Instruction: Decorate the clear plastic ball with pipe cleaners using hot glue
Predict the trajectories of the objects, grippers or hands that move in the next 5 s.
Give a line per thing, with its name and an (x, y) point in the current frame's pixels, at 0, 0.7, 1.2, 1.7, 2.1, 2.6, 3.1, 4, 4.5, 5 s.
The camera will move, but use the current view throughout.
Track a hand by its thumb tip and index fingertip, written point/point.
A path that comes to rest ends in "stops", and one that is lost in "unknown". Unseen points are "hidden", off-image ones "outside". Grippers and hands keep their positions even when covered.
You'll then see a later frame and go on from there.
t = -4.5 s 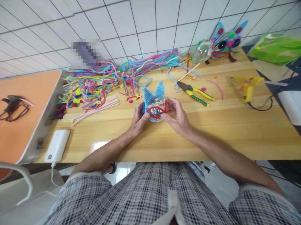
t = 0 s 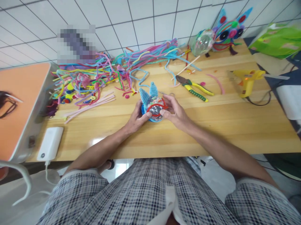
clear plastic ball with blue ears and red pipe cleaner: (154, 109) (154, 107) (151, 108) (152, 107) (152, 103) (156, 89) stops
yellow hot glue gun: (248, 79) (248, 79) (237, 80) (243, 79) (210, 77) (186, 75) (168, 75) (167, 75) (164, 78) (166, 75)
left hand: (149, 115)/(148, 100) (150, 110)/(150, 98) (148, 110)/(148, 98) (148, 110)/(149, 98) (146, 105)/(148, 94) (150, 87)/(151, 81) (150, 88)/(153, 86) stops

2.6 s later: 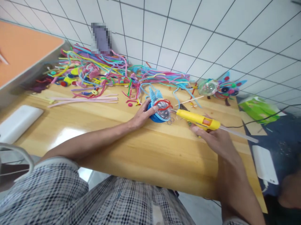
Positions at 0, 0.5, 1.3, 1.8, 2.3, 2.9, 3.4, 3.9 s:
yellow hot glue gun: (199, 120) (182, 110) (180, 110) (177, 111) (180, 110) stops
right hand: (189, 127)/(191, 126) (187, 126)/(185, 125) (186, 126)/(184, 124) (184, 128)/(183, 128) (185, 125)/(184, 125) stops

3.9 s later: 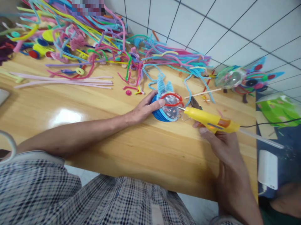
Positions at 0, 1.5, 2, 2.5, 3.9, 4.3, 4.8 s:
yellow hot glue gun: (213, 120) (212, 119) (210, 121) (210, 120) (211, 120) (211, 120) (291, 130)
right hand: (196, 126)/(195, 126) (197, 125)/(196, 127) (195, 126)/(195, 128) (195, 127)/(196, 127) (194, 127)/(199, 128) (197, 127)/(200, 131) (258, 123)/(260, 128)

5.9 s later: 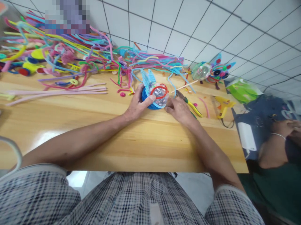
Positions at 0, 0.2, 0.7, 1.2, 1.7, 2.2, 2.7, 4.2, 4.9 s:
clear plastic ball with blue ears and red pipe cleaner: (157, 96) (156, 96) (159, 99) stops
small metal scissors: (170, 108) (171, 110) (176, 102) (172, 104) (171, 104) (170, 104) (170, 104) (167, 105) (167, 106)
left hand: (154, 96)/(150, 87) (155, 97)/(151, 86) (157, 99)/(155, 88) (159, 101)/(155, 91) (159, 100)/(155, 92) (158, 100)/(156, 93) (158, 101)/(155, 91) (158, 104)/(155, 92) (160, 103)/(155, 93)
right hand: (165, 107)/(166, 107) (170, 108)/(173, 110) (176, 105)/(176, 103) (171, 106)/(171, 105) (170, 105)/(170, 105) (170, 106)/(170, 106) (170, 106)/(170, 107) (167, 107)/(167, 108) (167, 108)/(166, 108)

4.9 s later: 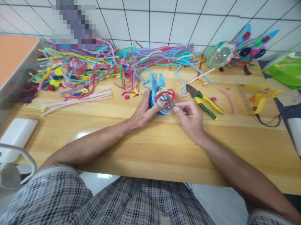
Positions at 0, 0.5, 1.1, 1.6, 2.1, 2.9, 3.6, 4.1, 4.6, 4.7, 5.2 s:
clear plastic ball with blue ears and red pipe cleaner: (163, 101) (163, 101) (163, 101) (163, 101) (163, 100) (163, 101) (163, 101) (163, 101) (163, 101) (163, 101) (168, 108)
small metal scissors: (174, 104) (174, 105) (174, 105) (174, 103) (177, 101) (176, 103) (174, 107) (179, 104) (181, 102) hidden hidden
right hand: (173, 107)/(174, 107) (173, 107)/(173, 108) (172, 106)/(173, 108) (173, 107)/(173, 108) (176, 104)/(177, 105) (175, 108)/(175, 108) (175, 110)/(174, 112) (180, 107)/(180, 108) (178, 106)/(180, 99) (180, 107)/(180, 98) (188, 112)/(184, 99)

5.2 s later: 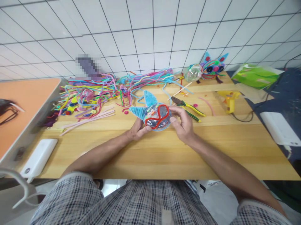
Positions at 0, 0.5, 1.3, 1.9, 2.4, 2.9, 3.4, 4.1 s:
left hand: (148, 131)/(151, 113) (149, 130)/(151, 110) (154, 117)/(149, 106) (155, 117)/(150, 107) (155, 116)/(150, 107) (155, 117)/(150, 107) stops
right hand: (169, 118)/(167, 109) (168, 117)/(166, 108) (162, 121)/(161, 110) (161, 119)/(158, 111) (162, 119)/(158, 112) (162, 118)/(158, 113) (161, 118)/(158, 114) (161, 120)/(158, 113)

